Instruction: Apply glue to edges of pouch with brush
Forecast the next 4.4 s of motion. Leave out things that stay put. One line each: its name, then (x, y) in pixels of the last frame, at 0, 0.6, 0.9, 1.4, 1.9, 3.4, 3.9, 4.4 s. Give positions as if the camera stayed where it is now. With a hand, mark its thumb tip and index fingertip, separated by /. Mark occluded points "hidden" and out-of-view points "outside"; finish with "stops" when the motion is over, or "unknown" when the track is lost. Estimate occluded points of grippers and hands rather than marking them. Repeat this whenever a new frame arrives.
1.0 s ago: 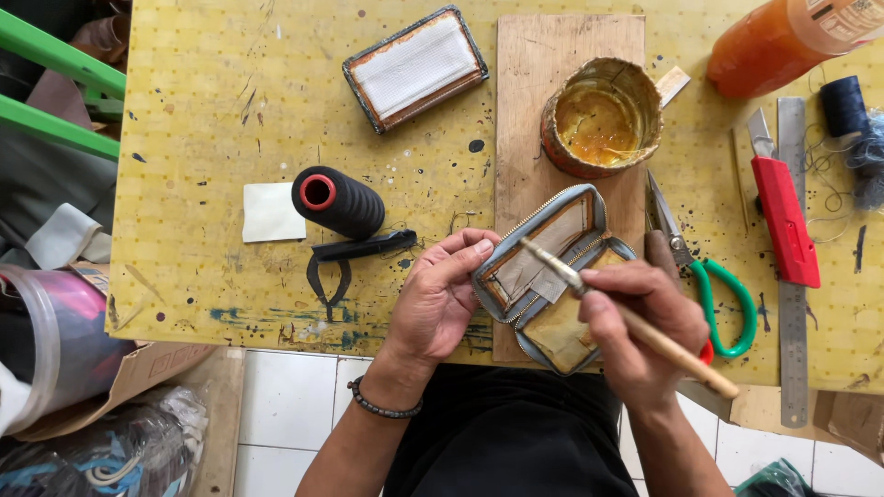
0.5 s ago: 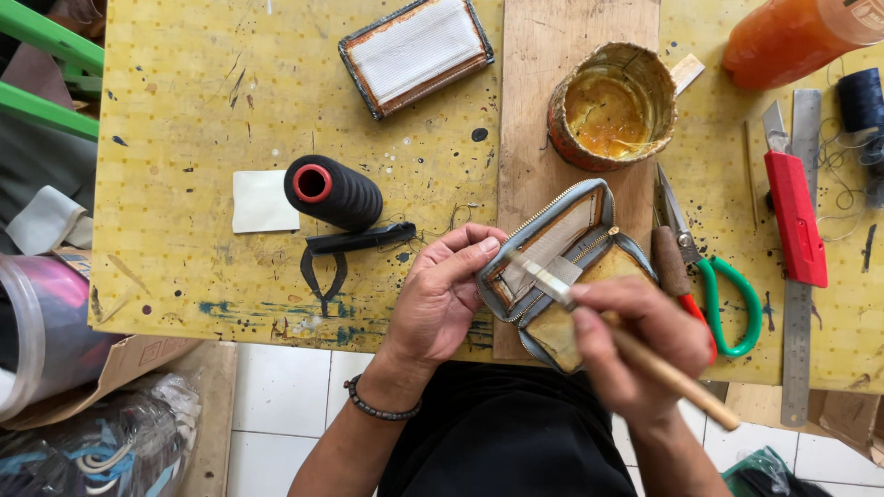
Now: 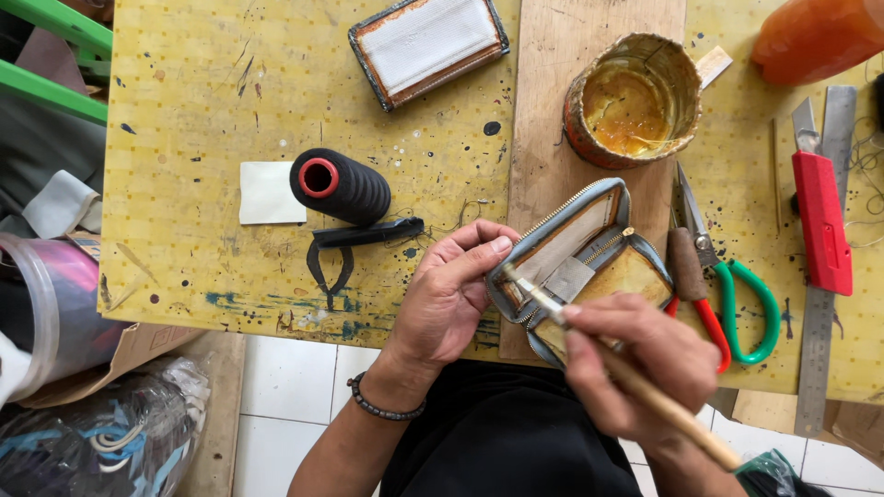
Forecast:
gray zippered pouch: (580, 273) (587, 293) (529, 346) (545, 350) (546, 356) (526, 327) (517, 315) (535, 311)
wooden-handled glue brush: (622, 369) (792, 89) (797, 119) (667, 394) (679, 400) (767, 318) (768, 104) (807, 274)
left hand: (506, 244)/(516, 244) (496, 296)/(505, 288) (471, 272)/(482, 266) (494, 281)/(504, 278) (507, 291)/(514, 286) (479, 247)/(491, 245) (441, 273)/(454, 261) (500, 241)/(512, 226)
right hand: (575, 327)/(573, 319) (720, 84)/(719, 108) (721, 99)/(720, 114) (625, 363)/(635, 341) (628, 368)/(637, 350) (746, 296)/(750, 284) (694, 96)/(700, 119) (824, 281)/(798, 251)

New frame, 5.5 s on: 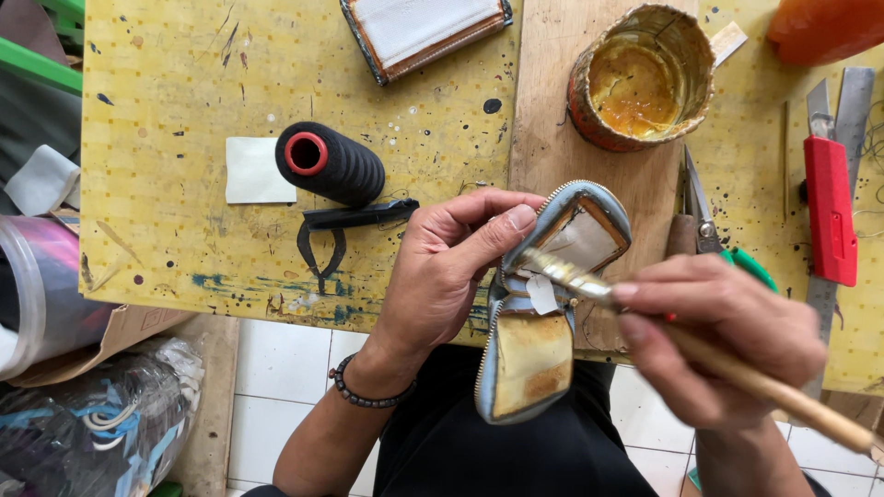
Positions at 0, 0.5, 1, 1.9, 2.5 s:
gray zippered pouch: (543, 301) (552, 304) (556, 310) (548, 303) (513, 299)
wooden-handled glue brush: (698, 352) (674, 375) (706, 362) (674, 346) (740, 115)
left hand: (527, 216)/(544, 203) (530, 219)/(546, 206) (531, 226)/(546, 213) (506, 220)/(521, 206) (433, 229)/(445, 221)
right hand: (621, 308)/(630, 295) (608, 323)/(613, 314) (641, 300)/(648, 288) (618, 306)/(612, 293) (682, 122)/(723, 53)

